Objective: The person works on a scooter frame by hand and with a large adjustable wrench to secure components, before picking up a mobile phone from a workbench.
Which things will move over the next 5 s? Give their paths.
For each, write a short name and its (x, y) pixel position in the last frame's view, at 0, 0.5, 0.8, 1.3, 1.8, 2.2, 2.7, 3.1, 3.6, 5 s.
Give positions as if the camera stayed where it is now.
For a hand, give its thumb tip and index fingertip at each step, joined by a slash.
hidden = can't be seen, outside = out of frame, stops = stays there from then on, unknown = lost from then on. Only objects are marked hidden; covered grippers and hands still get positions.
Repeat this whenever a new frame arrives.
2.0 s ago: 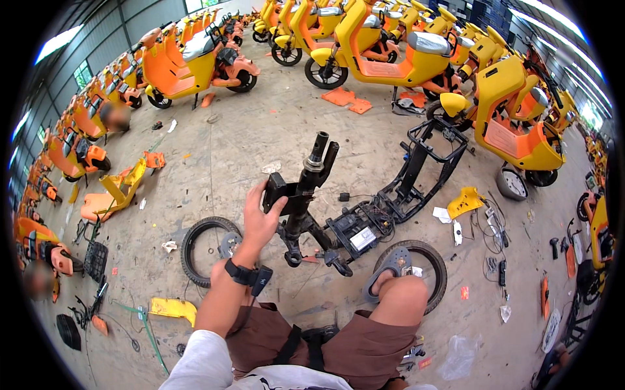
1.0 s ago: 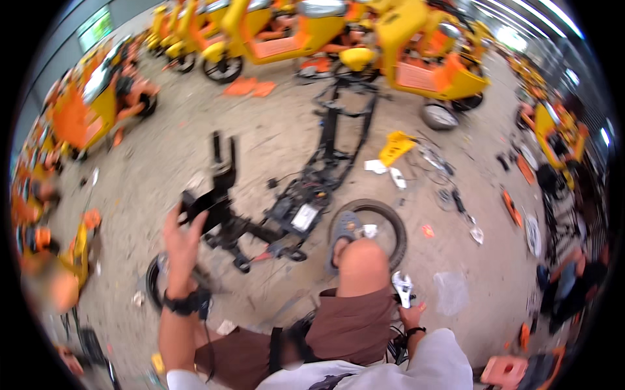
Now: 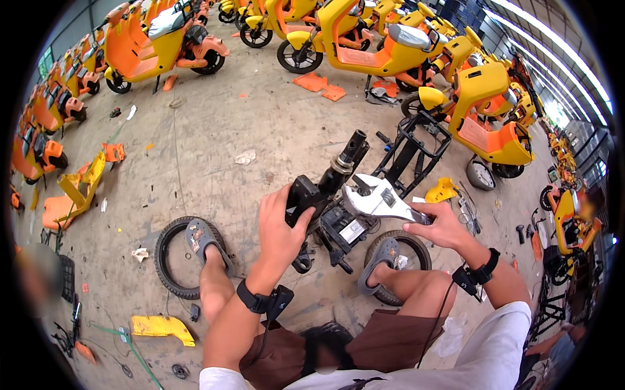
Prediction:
large silver adjustable wrench: (402, 210) (397, 189) (398, 193) (390, 199) (395, 234) (393, 232) (351, 188) (331, 190) (349, 217) (349, 250)
left hand: (309, 211)/(290, 187) (305, 214)/(287, 189) (306, 214)/(287, 188) (306, 215)/(288, 188) (311, 214)/(297, 187) (324, 246)/(310, 214) (325, 282)/(319, 274) (312, 277)/(306, 269) (320, 285)/(314, 279) (336, 303)/(325, 308)
right hand: (409, 227)/(407, 206) (406, 205)/(403, 189) (405, 208)/(400, 191) (398, 217)/(397, 201) (386, 246)/(385, 223) (384, 247)/(377, 218) (359, 204)/(353, 206) (347, 211)/(342, 214) (359, 217)/(349, 226) (349, 249)/(349, 263)

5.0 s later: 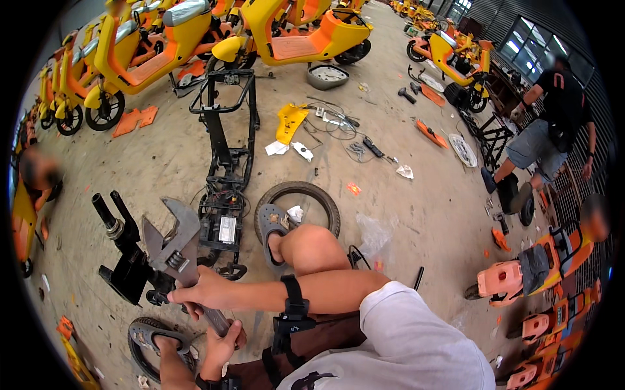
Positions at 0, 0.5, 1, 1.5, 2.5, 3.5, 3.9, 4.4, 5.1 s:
large silver adjustable wrench: (193, 281) (187, 274) (187, 276) (189, 276) (203, 269) (188, 308) (192, 297) (187, 290) (187, 272)
left hand: (238, 323)/(236, 332) (223, 322)/(223, 335) (222, 322)/(223, 335) (222, 322)/(222, 336) (229, 324)/(228, 338) (254, 340)/(262, 345) (151, 331)/(154, 328) (128, 274)/(109, 268) (129, 276)/(111, 271)
right hand: (172, 295)/(187, 304) (171, 288)/(180, 295) (172, 285)/(181, 296) (174, 285)/(180, 294) (184, 284)/(185, 285) (158, 293)/(156, 288) (160, 284)/(159, 277) (159, 285)/(156, 279) (158, 263)/(157, 270)

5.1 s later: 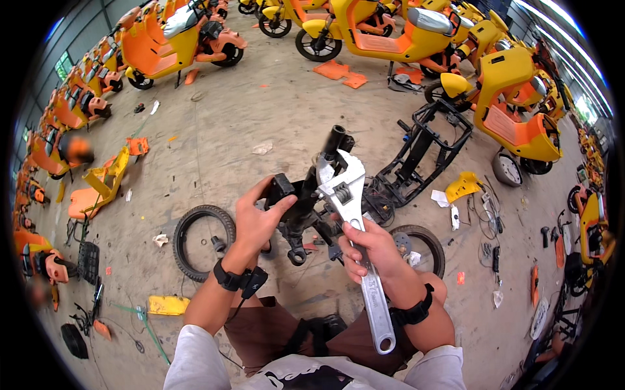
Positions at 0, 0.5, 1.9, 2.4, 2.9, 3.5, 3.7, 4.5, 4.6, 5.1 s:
large silver adjustable wrench: (362, 248) (354, 247) (338, 244) (341, 247) (340, 246) (342, 253) (350, 259) (341, 247) (334, 246) (277, 235)
left hand: (291, 199)/(272, 178) (291, 202)/(273, 179) (290, 209)/(278, 179) (281, 209)/(283, 208) (341, 226)/(334, 231) (332, 244)/(331, 250) (332, 292)/(334, 292) (299, 187)/(284, 174) (300, 189)/(285, 174) (292, 201)/(285, 178)
right hand: (348, 223)/(333, 222) (352, 215)/(336, 235) (332, 198)/(320, 213) (342, 221)/(330, 239) (345, 240)/(324, 240) (348, 237)/(328, 249) (354, 225)/(333, 239) (340, 203)/(324, 222) (334, 202)/(318, 219) (304, 191)/(282, 201)

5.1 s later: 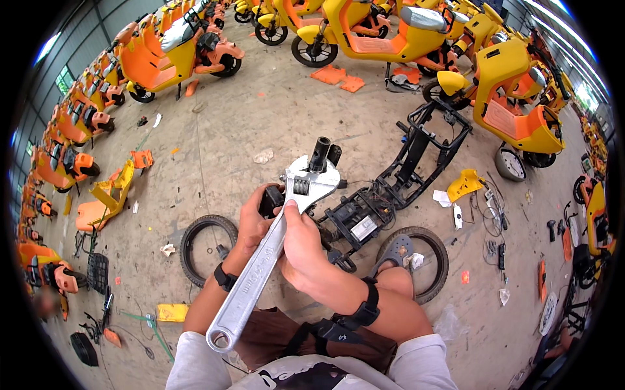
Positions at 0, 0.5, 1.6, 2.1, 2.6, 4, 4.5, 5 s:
large silver adjustable wrench: (271, 244) (242, 185) (233, 207) (225, 207) (233, 204) (264, 151) (255, 130) (198, 176)
left hand: (288, 210)/(280, 189) (276, 209)/(268, 181) (194, 224)/(193, 210) (188, 215)/(190, 205) (193, 214)/(193, 206) (229, 109)/(233, 117) (221, 80)/(226, 85) (119, 149)/(131, 147)
right hand: (295, 202)/(275, 212) (268, 170)/(249, 175) (308, 215)/(300, 168) (309, 173)/(310, 150) (297, 177)/(289, 160) (403, 253)/(384, 267) (412, 246)/(397, 261) (298, 295)/(280, 291)

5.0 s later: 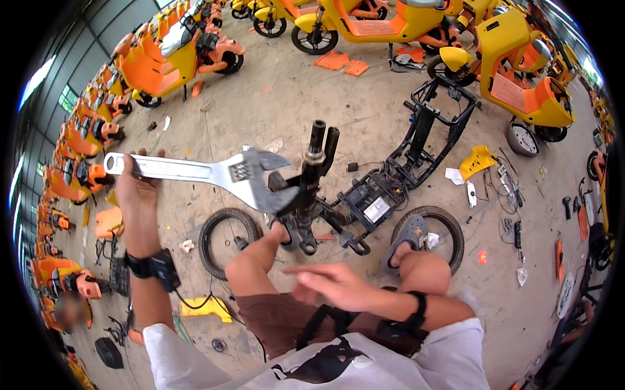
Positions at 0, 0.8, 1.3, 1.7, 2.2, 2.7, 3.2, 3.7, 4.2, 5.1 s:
large silver adjustable wrench: (203, 173) (340, 261) (377, 228) (373, 220) (346, 234) (258, 216) (217, 208) (375, 233) (371, 223) (241, 201)
left hand: (126, 156)/(137, 153) (297, 322)/(333, 307) (335, 270)/(336, 277) (299, 185)/(284, 169) (300, 189)/(286, 175) (287, 192)/(278, 172) (281, 201)/(261, 178) (298, 194)/(284, 182) (297, 196)/(283, 182) (280, 191)/(271, 175)
right hand: (301, 278)/(286, 275) (348, 250)/(332, 250) (361, 233)/(370, 207) (358, 220)/(368, 203) (323, 212)/(329, 211) (263, 179)/(259, 189) (224, 188)/(223, 187) (355, 217)/(363, 226) (347, 200)/(357, 213) (259, 181)/(251, 186)

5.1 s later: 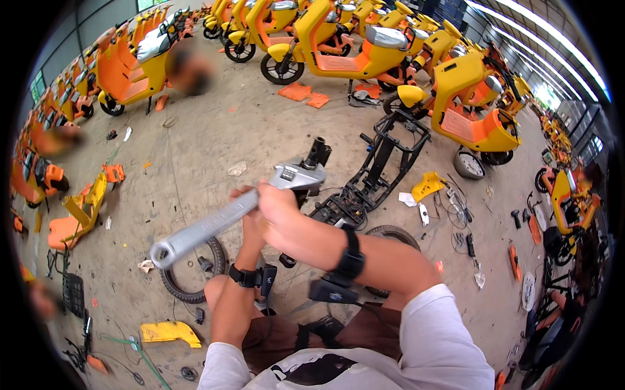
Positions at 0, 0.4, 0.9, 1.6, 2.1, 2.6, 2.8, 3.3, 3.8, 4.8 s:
large silver adjustable wrench: (244, 205) (322, 259) (361, 224) (273, 226) (248, 234) (356, 232) (351, 226) (247, 200) (248, 238) (363, 228)
left hand: (272, 201)/(262, 187) (289, 207)/(272, 195) (290, 207)/(273, 194) (284, 206)/(272, 192) (261, 222)/(264, 187) (288, 206)/(271, 193) (288, 208)/(271, 194) (273, 196)/(271, 186) (287, 206)/(262, 186) (289, 209)/(270, 196)
right hand: (265, 186)/(254, 191) (317, 223)/(314, 229) (345, 198)/(347, 215) (290, 184)/(276, 196) (263, 206)/(252, 204) (345, 204)/(340, 221) (337, 198)/(333, 216) (278, 173)/(263, 177) (261, 209)/(250, 211) (347, 206)/(345, 218)

